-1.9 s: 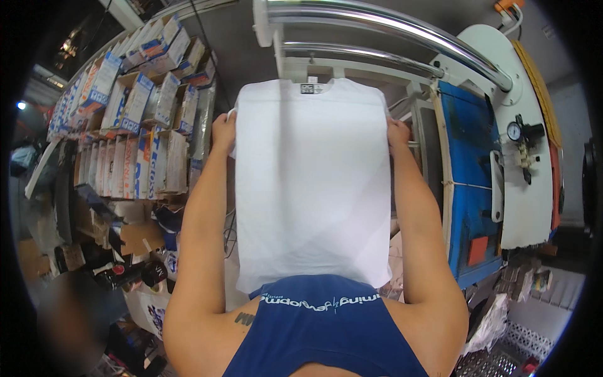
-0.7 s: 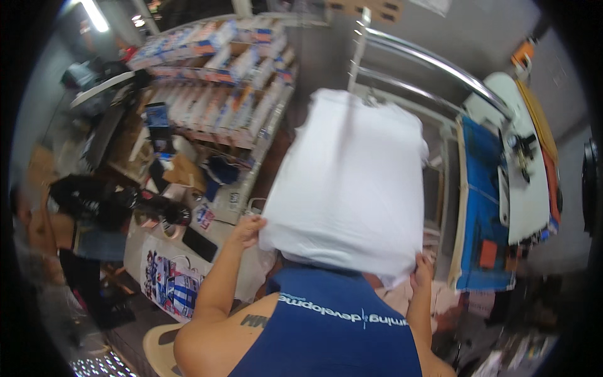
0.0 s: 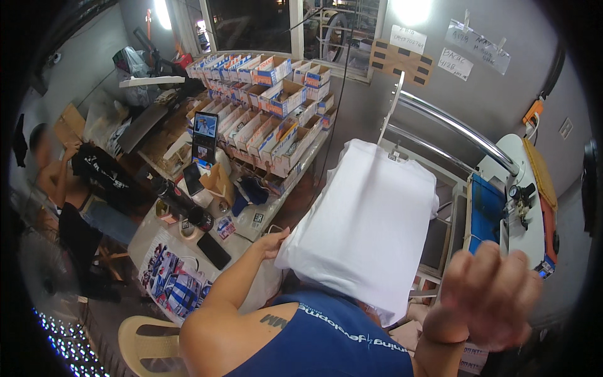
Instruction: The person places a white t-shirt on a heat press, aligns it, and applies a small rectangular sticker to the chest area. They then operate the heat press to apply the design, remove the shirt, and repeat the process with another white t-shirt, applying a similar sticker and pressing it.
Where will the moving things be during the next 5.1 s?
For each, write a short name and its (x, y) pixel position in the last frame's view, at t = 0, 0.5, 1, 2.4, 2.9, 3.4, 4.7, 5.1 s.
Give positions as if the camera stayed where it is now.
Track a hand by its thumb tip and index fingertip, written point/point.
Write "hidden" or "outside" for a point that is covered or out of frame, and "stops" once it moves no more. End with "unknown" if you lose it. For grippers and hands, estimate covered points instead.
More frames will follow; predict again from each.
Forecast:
left hand: (291, 233)/(297, 238) (291, 232)/(296, 236) (289, 231)/(292, 235) (287, 238)/(291, 239) (277, 240)/(283, 241) (284, 244)/(288, 247) (207, 273)/(200, 271) (226, 233)/(218, 224)

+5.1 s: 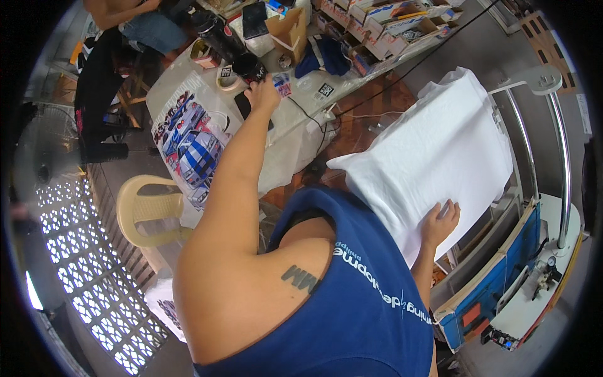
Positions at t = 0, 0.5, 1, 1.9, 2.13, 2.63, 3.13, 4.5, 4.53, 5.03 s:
small rectangular car sticker: (281, 85) (325, 89) (426, 213) (475, 176) (476, 175) (485, 165) (488, 165) (492, 168) stops
left hand: (275, 93)/(268, 80) (320, 81)/(323, 77) (435, 212)/(444, 213) (494, 140)/(500, 144) (470, 142)/(477, 145) (468, 167)/(478, 162) (468, 166)/(478, 161) (474, 159)/(479, 157) (474, 156)/(478, 155) (469, 157)/(475, 156)
right hand: (439, 205)/(450, 200) (438, 208)/(446, 201) (425, 216)/(424, 214) (494, 186)/(499, 190) (468, 189)/(480, 185) (474, 183)/(484, 179) (474, 185)/(483, 180) (489, 186)/(495, 184) (494, 193)/(499, 192) (490, 326)/(485, 328)

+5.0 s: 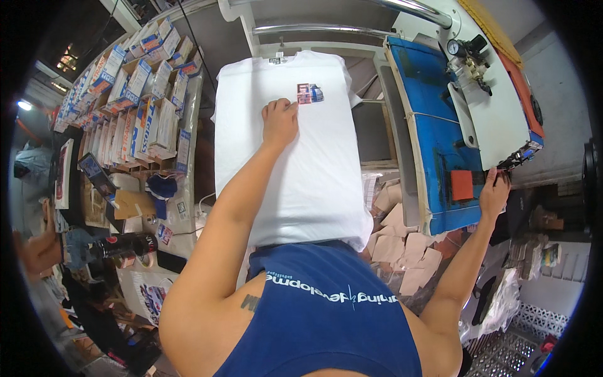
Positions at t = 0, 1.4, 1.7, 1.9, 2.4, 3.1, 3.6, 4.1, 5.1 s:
blue and white heat press head: (460, 123) (306, 128) (315, 148) stops
large translucent transfer film: hidden outside outside outside outside outside outside outside (258, 268)
left hand: (294, 113)/(297, 105) (225, 307)/(222, 304) (280, 338)/(277, 335) (319, 366)/(316, 366) (345, 374)/outside (344, 375)/outside outside outside outside
right hand: (494, 167)/(496, 171) (320, 186)/(370, 154) (225, 299)/(216, 297) (273, 364)/(270, 365) outside outside outside outside (321, 256)/(317, 256)

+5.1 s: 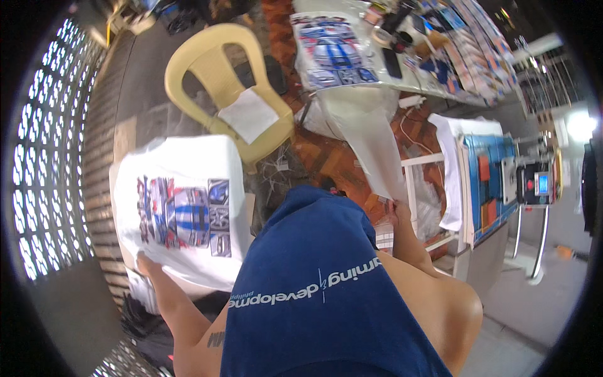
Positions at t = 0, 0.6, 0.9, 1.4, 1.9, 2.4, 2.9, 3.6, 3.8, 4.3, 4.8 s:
white t-shirt with large car print: (179, 212) (259, 151) (357, 202) (442, 272) (541, 266) (473, 273) (441, 279) (444, 275) (443, 274) (441, 270) (457, 260)
large translucent transfer film: (369, 141) (387, 107) (387, 107) hidden hidden hidden hidden hidden hidden hidden hidden
small clear film piece: hidden hidden hidden hidden hidden (515, 271) (501, 271) (498, 269) (497, 269) (494, 268) (491, 264)
left hand: (142, 248)/(142, 248) (220, 223)/(215, 196) (327, 264)/(337, 250) (456, 245)/(455, 231) unknown
right hand: (396, 199)/(395, 196) (348, 137)/(356, 109) (403, 185)/(406, 174) (474, 324)/(477, 320) unknown

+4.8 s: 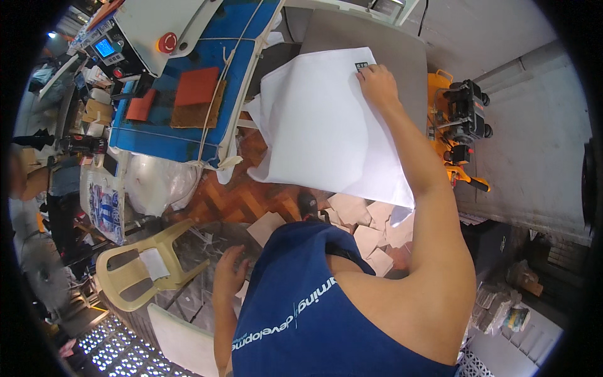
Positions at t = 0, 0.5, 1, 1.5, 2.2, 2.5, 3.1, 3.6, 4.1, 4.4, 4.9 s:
white t-shirt: (226, 170) (226, 170) (226, 170) (226, 170) (226, 170) (226, 170) (167, 74) (164, 79) (220, 90) (223, 21) (222, 61)
small rectangular car sticker: hidden hidden hidden hidden (223, 31) (223, 31) (223, 31) (223, 31) (227, 32) (241, 29) (261, 27)
blue and white heat press head: (174, 61) (174, 61) (180, 54) (162, 90) (356, 46) (362, 61) (367, 54) (349, 45) stops
small clear film piece: (362, 67) (361, 67) (419, 133) hidden hidden hidden hidden hidden hidden hidden hidden
left hand: (247, 262)/(243, 247) (161, 169)/(157, 150) (164, 75)/(141, 77) (199, 179)/(195, 163) (157, 164)/(166, 165) (137, 169)/(142, 167) (144, 128)/(155, 130) (139, 150)/(141, 153) (125, 148)/(130, 151) (100, 49)/(106, 44) (113, 106)/(117, 106)
right hand: (360, 74)/(364, 69) (366, 68)/(363, 59) (423, 133)/(425, 126) (228, 168)/(211, 161) (455, 68)/(476, 91) (499, 131)/(493, 135) (478, 104)/(487, 110) (408, 95)/(428, 96) (275, 145)/(280, 147) outside (261, 87)/(270, 87)

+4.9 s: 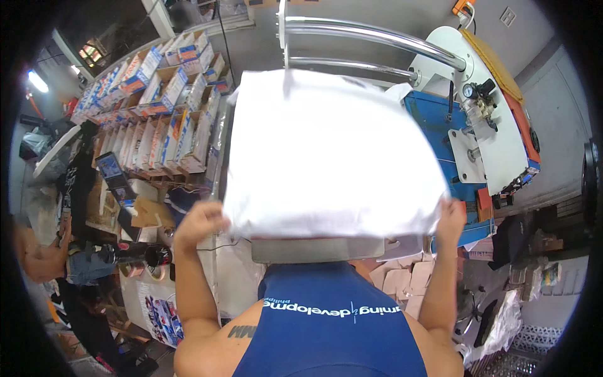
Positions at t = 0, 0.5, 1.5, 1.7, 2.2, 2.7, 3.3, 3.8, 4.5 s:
white t-shirt: (330, 156) (316, 169) (331, 143) (330, 148) (335, 152) (341, 160) (331, 152) (334, 145) (328, 139)
small rectangular car sticker: (348, 114) (350, 109) (371, 81) (363, 91) hidden hidden hidden hidden hidden
left hand: (226, 223)/(226, 221) (267, 101)/(268, 99) (304, 73)/(300, 68) (311, 85)/(306, 78) (314, 90)/(308, 91) (363, 100)/(365, 103) (274, 169)/(270, 166) (288, 188)/(286, 172) (195, 239)/(193, 238)
right hand: (441, 200)/(443, 198) (379, 118)/(376, 121) (386, 81)/(388, 85) (367, 101)/(374, 98) (387, 203)/(385, 220) (393, 201)/(387, 201) (396, 190)/(392, 193) (399, 189)/(407, 190) (392, 200)/(394, 197)

